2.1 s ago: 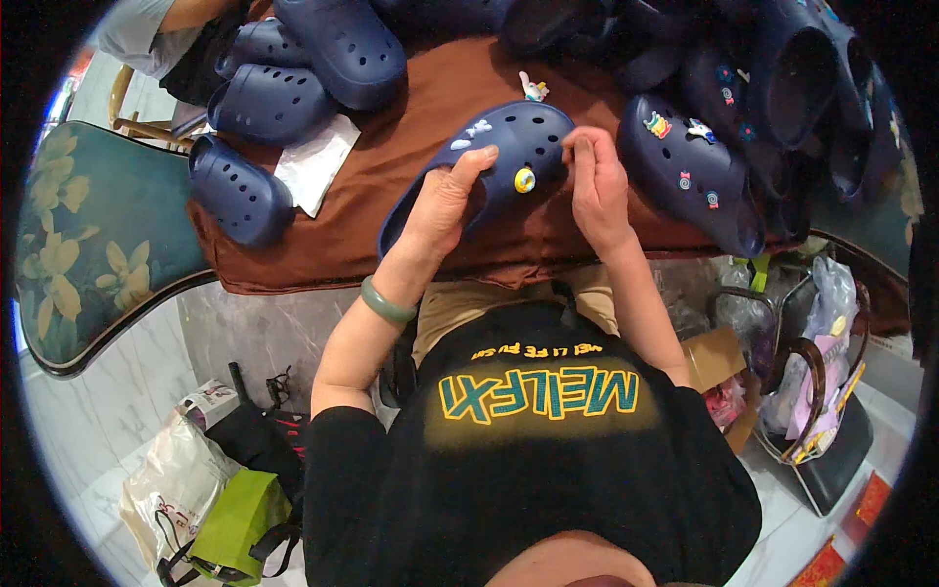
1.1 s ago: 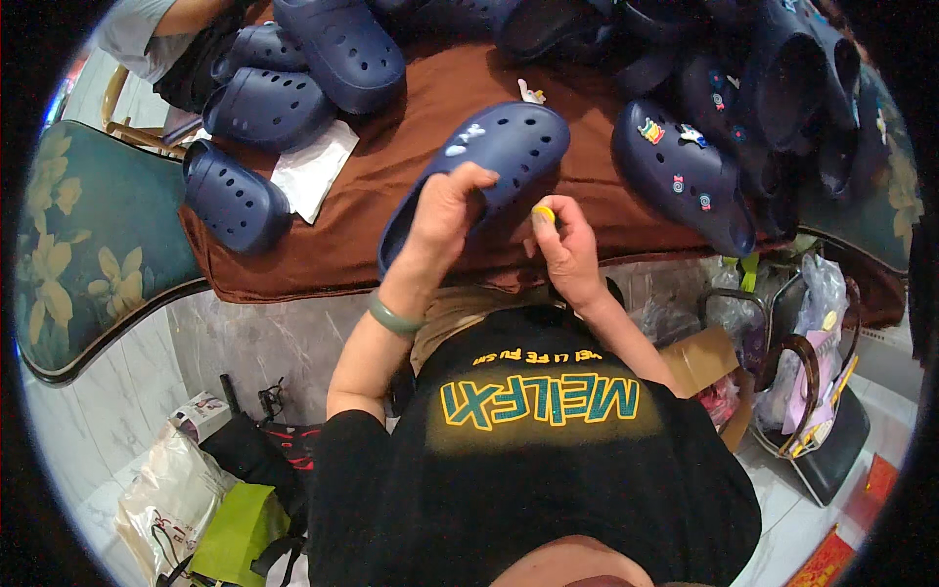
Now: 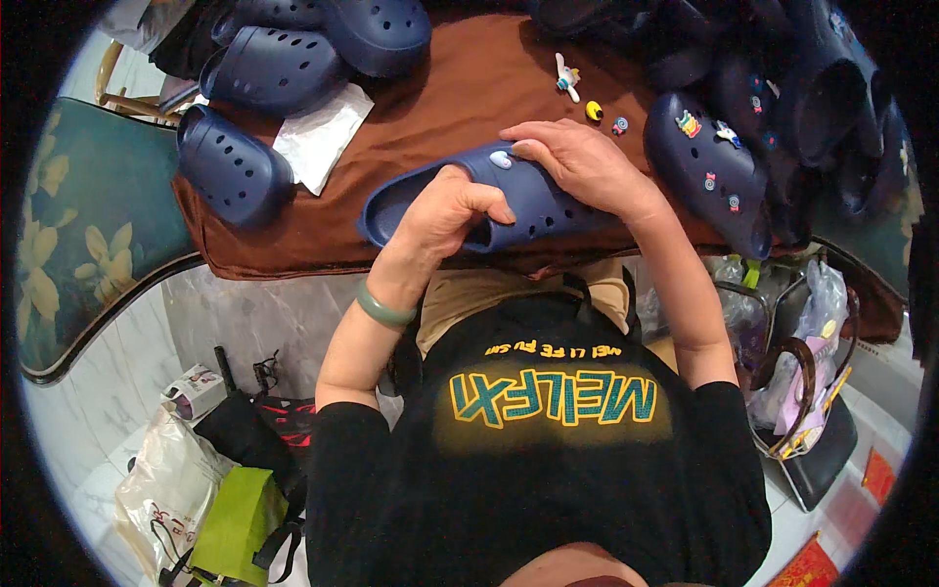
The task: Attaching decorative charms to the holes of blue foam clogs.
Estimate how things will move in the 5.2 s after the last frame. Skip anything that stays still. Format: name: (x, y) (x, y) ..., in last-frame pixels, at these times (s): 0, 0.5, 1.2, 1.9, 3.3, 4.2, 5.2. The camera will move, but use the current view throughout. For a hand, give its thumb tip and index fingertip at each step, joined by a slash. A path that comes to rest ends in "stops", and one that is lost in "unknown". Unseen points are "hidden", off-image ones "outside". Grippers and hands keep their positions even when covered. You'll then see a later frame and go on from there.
navy clog with yellow ring and heart charms: (491, 198) (490, 201) (487, 201) (484, 197) (492, 193) (493, 198) (493, 169)
white long-eared character charm: (566, 78) (566, 78) (566, 78) (566, 78) (537, 58) (512, 158) (499, 131)
pale blue heart charm: (500, 158) (498, 155) (502, 162) (505, 157) hidden (600, 95) (600, 95)
small pale mouse-shaped charm: (522, 152) (518, 148) (524, 153) hidden hidden (620, 96) (620, 96)
left hand: (506, 213)/(529, 175) (509, 192)/(520, 164) (508, 197)/(518, 167) (509, 188)/(527, 164) (494, 170)/(523, 173) (478, 163)/(484, 175) (480, 139)/(496, 136)
right hand: (520, 148)/(509, 137) (525, 146)/(527, 139) (532, 158)/(536, 145) (541, 148)/(553, 139) (539, 88)/(559, 65) (543, 164)/(530, 153) (592, 111)/(591, 94)

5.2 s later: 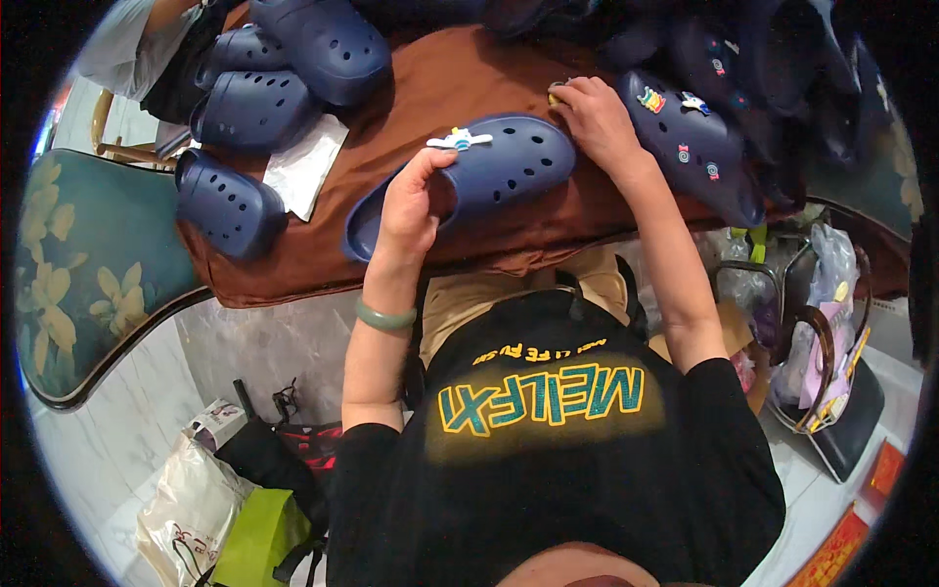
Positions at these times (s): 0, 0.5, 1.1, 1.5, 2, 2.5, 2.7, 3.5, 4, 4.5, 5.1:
yellow ring charm: (553, 98) (538, 135) (531, 139) (531, 145) (529, 135) (525, 125) (511, 129) (510, 130) stops
left hand: (445, 150)/(460, 144) (444, 147)/(460, 142) (446, 166)/(468, 175) (455, 180)/(475, 190) (448, 158)/(464, 151) (448, 147)/(462, 155) (449, 154)/(461, 166) (451, 157)/(468, 167) (453, 154)/(470, 159) (451, 152)/(468, 160) (444, 155)/(464, 154)
right hand: (556, 106)/(553, 89) (547, 141)/(536, 120) (541, 141)/(540, 120) (537, 150)/(520, 121) (537, 138)/(530, 132) (526, 132)/(524, 122) (513, 137)/(514, 129) (515, 132)/(511, 123) (519, 131)/(519, 119) (518, 137)/(526, 123) (518, 119)/(526, 116)

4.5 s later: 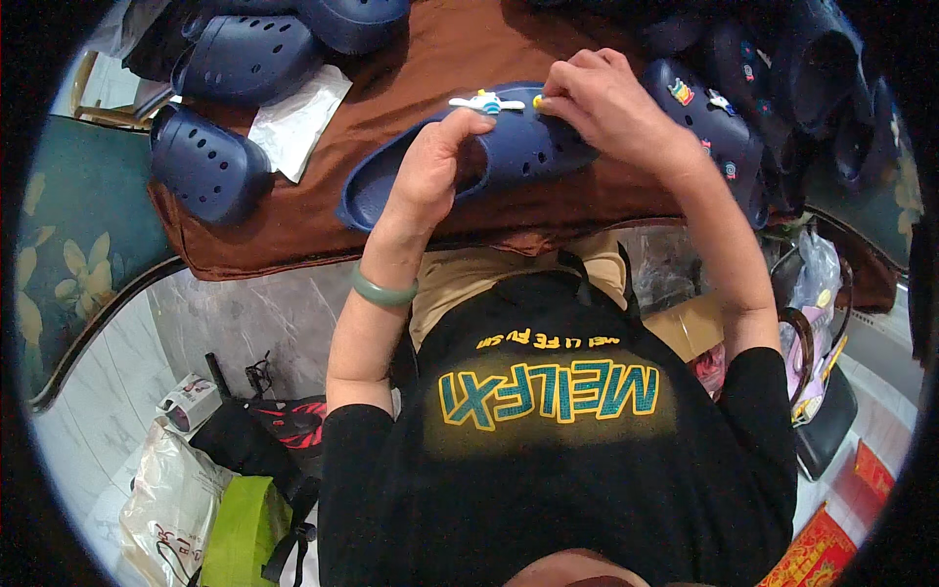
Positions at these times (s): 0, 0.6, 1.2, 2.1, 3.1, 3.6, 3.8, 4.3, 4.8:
navy clog with yellow ring and heart charms: (472, 150) (479, 147) (490, 142) (479, 152) (480, 145) (473, 143) (468, 147) (471, 146) (463, 145)
yellow ring charm: (540, 103) (538, 101) (538, 101) (538, 107) (523, 100) (523, 102) (517, 105) (527, 101) (526, 98)
white long-eared character charm: (487, 104) (485, 101) (486, 100) (487, 106) (473, 104) (472, 105) (468, 108) (479, 107) (476, 102)
pink and blue candy charm: hidden hidden (604, 96) (524, 168) hidden hidden hidden hidden (517, 166)
left hand: (478, 113)/(495, 124) (467, 116)/(488, 118) (465, 112)/(490, 106) (480, 108)/(491, 139) (511, 174)/(500, 151) (507, 175)/(495, 166) (496, 184)/(488, 170) (515, 179)/(476, 185) (513, 178)/(482, 176)
right hand: (548, 108)/(557, 95) (551, 89)/(557, 88) (614, 105)/(613, 91) (537, 221)/(532, 169) (531, 206)/(514, 162) (517, 186)/(518, 165) (522, 191)/(515, 173) (530, 186)/(521, 168) (524, 169)/(536, 158)

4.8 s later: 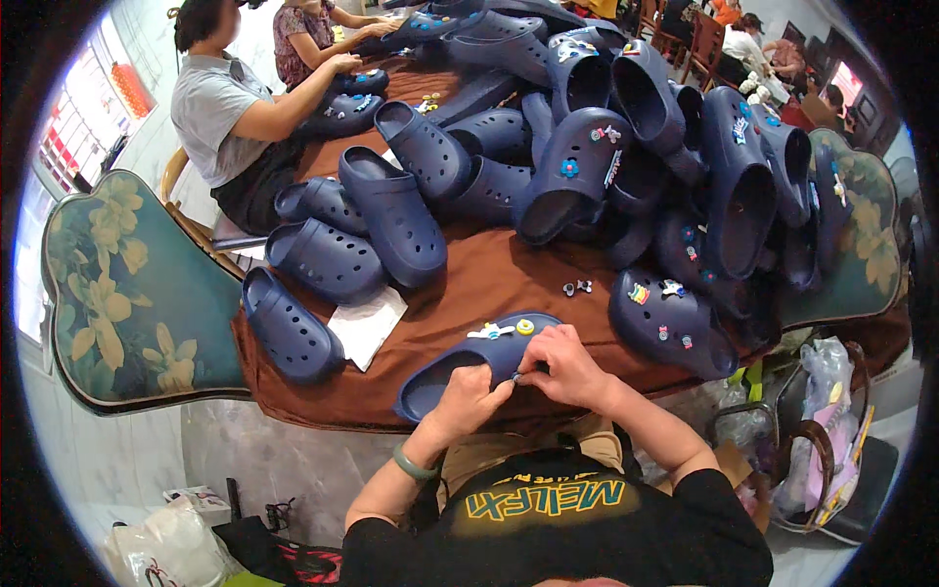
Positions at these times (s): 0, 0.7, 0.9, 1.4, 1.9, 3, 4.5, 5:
yellow ring charm: (524, 327) (514, 333) (514, 337) (512, 337) (513, 337) (513, 338) stops
white long-eared character charm: (490, 332) (480, 336) (480, 339) (477, 339) (480, 338) (478, 339) (480, 349) (477, 348)
pale blue heart charm: (568, 289) (568, 289) (568, 289) (554, 338) (526, 364) (526, 366) stops
small pale mouse-shaped charm: (584, 286) (584, 286) (584, 286) (584, 286) (584, 286) (577, 300) (541, 367) (531, 362)
pink and blue candy charm: (518, 377) (507, 383) (506, 385) (502, 388) (505, 387) (503, 388) (507, 398) (503, 396)
left hand: (515, 386)/(495, 385) (507, 380)/(500, 371) (501, 381)/(496, 375) (499, 376)/(496, 378) (501, 377)/(500, 374) (500, 378)/(494, 379) (506, 394)/(492, 392) (500, 390)/(492, 386)
right hand: (523, 379)/(530, 371) (566, 354)/(570, 348) (574, 306)/(576, 300) (552, 346)/(561, 336) (537, 378)/(539, 369) (580, 303)/(579, 296) (546, 375)/(545, 336) (533, 373)/(524, 325)

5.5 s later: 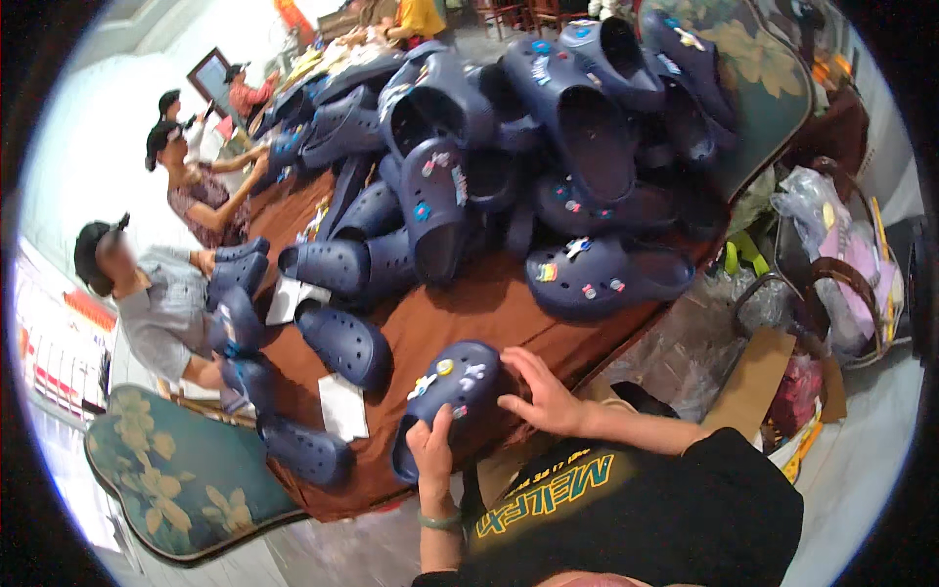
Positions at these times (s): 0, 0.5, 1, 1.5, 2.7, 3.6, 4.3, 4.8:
navy clog with yellow ring and heart charms: (448, 402) (525, 302) (664, 287) (721, 299) (580, 112) (569, 119) stops
navy clog with Alice and flower charms: (569, 117) (569, 117) (569, 117) (567, 115) (450, 383) (446, 413) (452, 401) (452, 397)
yellow ring charm: (445, 367) (508, 284) (670, 253) (727, 265) (558, 62) stops
white long-eared character charm: (423, 384) (499, 328) (647, 296) (707, 303) (562, 81) (554, 91) stops
pale blue heart charm: (468, 383) (543, 281) (695, 264) (744, 280) hidden hidden hidden hidden
small pale mouse-shaped charm: (475, 371) (544, 257) (703, 239) (751, 256) hidden hidden hidden hidden
pink and blue candy charm: (459, 411) (565, 317) (704, 303) (751, 314) hidden hidden hidden hidden
blue flower charm: (540, 47) (540, 47) (540, 47) (533, 46) (443, 318) (493, 370) hidden hidden
Alice name banner charm: (538, 69) (538, 69) (538, 69) (534, 65) (422, 346) (451, 376) (465, 355) (449, 349)
left hand: (448, 406)/(452, 413) (556, 409)/(554, 386) (606, 327)/(603, 324) (549, 99)/(516, 64) (427, 412)/(414, 399) (445, 407)/(451, 395) (465, 382)/(464, 365) (464, 378)/(464, 361)
right hand: (500, 406)/(503, 360) (549, 387)/(556, 332) (665, 353)/(672, 322) (714, 362)/(723, 339) (589, 144)/(624, 106) (507, 384)/(470, 357) (458, 336)/(458, 342) (452, 345)/(453, 343)

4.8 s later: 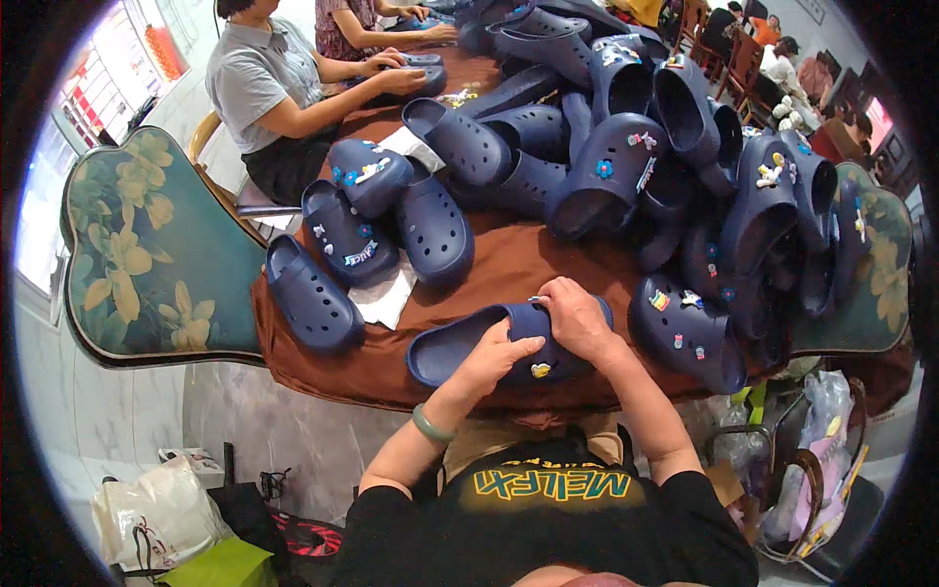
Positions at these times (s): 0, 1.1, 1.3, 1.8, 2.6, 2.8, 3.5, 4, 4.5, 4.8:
Alice name banner charm: (538, 301) hidden hidden hidden hidden hidden hidden hidden (565, 293) (565, 293)
left hand: (543, 339)/(547, 322) (567, 422)/(567, 413) (616, 498)/(617, 495) (625, 510)/(634, 516) (622, 506)/(610, 520) (623, 509)/(616, 525) (639, 511)/(628, 528) (621, 506)/(603, 517) (640, 455)/(616, 455) (545, 442)/(534, 447)
right hand: (543, 300)/(545, 298) (547, 275)/(554, 277) (536, 275)/(545, 281) (538, 276)/(549, 284) (538, 278)/(547, 285) (536, 277)/(546, 285) (535, 277)/(545, 283) (532, 279)/(542, 285) (563, 251)/(558, 259) (606, 332)/(611, 305)

